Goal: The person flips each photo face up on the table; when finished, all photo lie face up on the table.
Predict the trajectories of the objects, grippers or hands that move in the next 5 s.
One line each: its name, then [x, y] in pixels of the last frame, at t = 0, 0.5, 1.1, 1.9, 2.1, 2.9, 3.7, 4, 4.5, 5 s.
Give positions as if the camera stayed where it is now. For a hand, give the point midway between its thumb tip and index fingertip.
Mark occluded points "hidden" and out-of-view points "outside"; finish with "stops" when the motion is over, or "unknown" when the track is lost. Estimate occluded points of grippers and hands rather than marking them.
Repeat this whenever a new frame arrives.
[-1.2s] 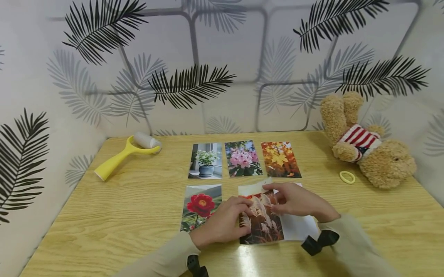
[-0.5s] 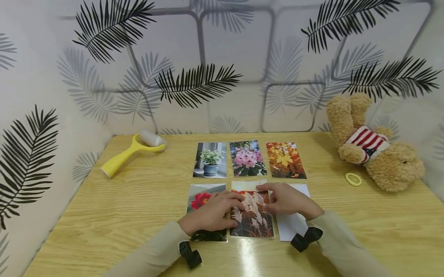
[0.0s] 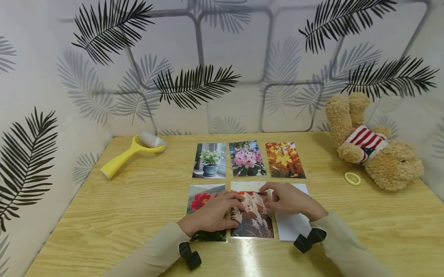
desert vehicle photo with white back: [294, 213] [294, 213] [298, 212] [298, 211] [298, 211] [296, 200] [288, 203] [285, 203] [296, 201] [302, 204]
left hand: [242, 212] [259, 208] [283, 218] [283, 218] [282, 218] [272, 183] [274, 179] [277, 177] [292, 196] [294, 202]
right hand: [260, 193] [287, 187] [298, 186] [296, 189] [296, 194] [297, 187] [287, 193] [286, 186] [296, 169] [301, 174]

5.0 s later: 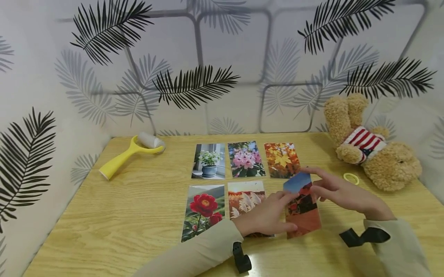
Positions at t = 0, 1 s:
left hand: [294, 203] [281, 210]
right hand: [300, 175] [296, 193]

